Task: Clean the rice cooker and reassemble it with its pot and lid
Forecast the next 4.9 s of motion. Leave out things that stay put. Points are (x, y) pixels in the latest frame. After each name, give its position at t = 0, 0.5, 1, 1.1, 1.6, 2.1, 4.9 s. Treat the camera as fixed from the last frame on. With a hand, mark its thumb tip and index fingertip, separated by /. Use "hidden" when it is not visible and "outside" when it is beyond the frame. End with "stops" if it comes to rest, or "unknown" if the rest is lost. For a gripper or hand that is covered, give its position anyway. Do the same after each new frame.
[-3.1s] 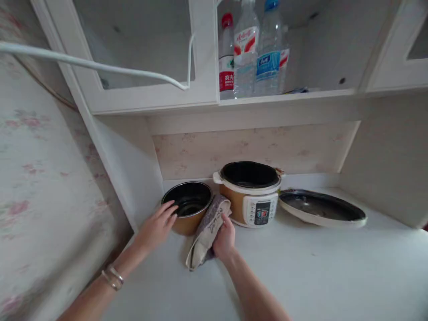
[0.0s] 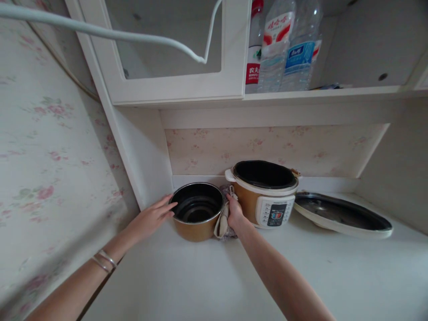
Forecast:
gray-brown cleaning cloth: (226, 216) (221, 216) (214, 223) (212, 225) (197, 251) (245, 245) (259, 181)
left hand: (175, 215)/(180, 207) (186, 220)/(190, 214) (179, 213)/(181, 212) (179, 214)/(181, 212) (186, 214)/(185, 204) (261, 240)/(251, 214) (268, 180)/(269, 176)

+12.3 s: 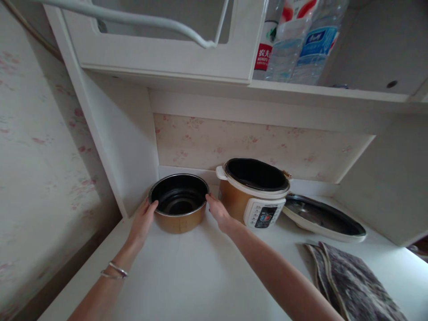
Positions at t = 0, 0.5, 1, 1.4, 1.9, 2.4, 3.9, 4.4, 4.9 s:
gold inner pot with black lining: (179, 202) (173, 188) (237, 145) (264, 155) (255, 171) (255, 174) (251, 173) stops
right hand: (206, 194)/(206, 193) (210, 184)/(204, 180) (280, 144)/(273, 142) (300, 151)/(294, 151) (287, 173)/(280, 175) (295, 176)/(288, 174) unknown

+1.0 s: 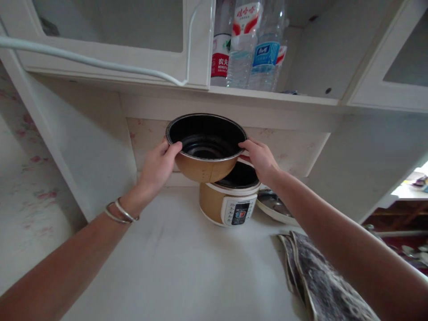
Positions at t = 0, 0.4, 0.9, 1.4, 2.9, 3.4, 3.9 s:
gold inner pot with black lining: (206, 147) (234, 155) (231, 171) (231, 174) stops
right hand: (240, 145)/(235, 143) (263, 150)/(258, 150) (257, 171)/(252, 173) (262, 173)/(258, 172) unknown

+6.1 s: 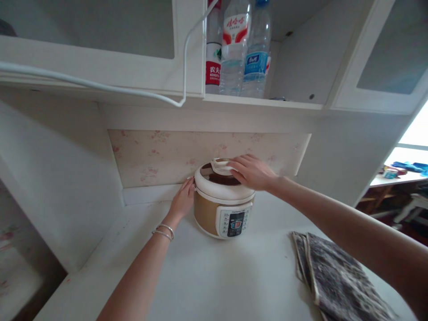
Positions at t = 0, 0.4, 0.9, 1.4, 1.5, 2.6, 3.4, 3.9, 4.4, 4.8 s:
gray-brown cleaning cloth: (338, 279) (330, 270) (336, 271) (307, 204) (270, 178) (238, 172) (212, 178) (228, 178) (218, 162) (221, 164)
left hand: (193, 186)/(195, 178) (194, 185)/(195, 179) (195, 186)/(196, 180) (195, 186)/(196, 179) (195, 186)/(196, 180) (195, 187)/(196, 180) (191, 188)/(194, 180) (227, 175)/(219, 163) (222, 150)/(221, 156) (219, 153)/(221, 157)
right hand: (233, 173)/(228, 170) (321, 280)/(311, 257) (328, 266)/(326, 258) (316, 195)/(312, 189) (272, 172)/(270, 164) (234, 162)/(233, 157) (189, 186)/(197, 177) (238, 175)/(236, 191) (242, 240)/(246, 260) (242, 241)/(245, 260)

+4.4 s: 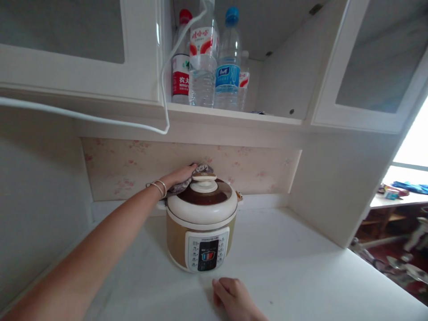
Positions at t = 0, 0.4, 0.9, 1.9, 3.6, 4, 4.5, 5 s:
gray-brown cleaning cloth: (189, 177) (193, 179) (173, 200) (188, 192) (228, 199) (240, 211) (309, 311) outside
left hand: (200, 164)/(201, 170) (198, 167)/(202, 171) (181, 187)/(182, 187) (202, 170)/(203, 173) (248, 213)/(244, 206) (266, 216)/(258, 207) outside/(319, 292) (258, 282)/(269, 290)
right hand: (212, 276)/(217, 305) (213, 278)/(216, 305) (213, 285)/(216, 305) (215, 289)/(218, 306) (214, 290)/(216, 307) (211, 293)/(212, 308) (210, 296)/(211, 303) unknown

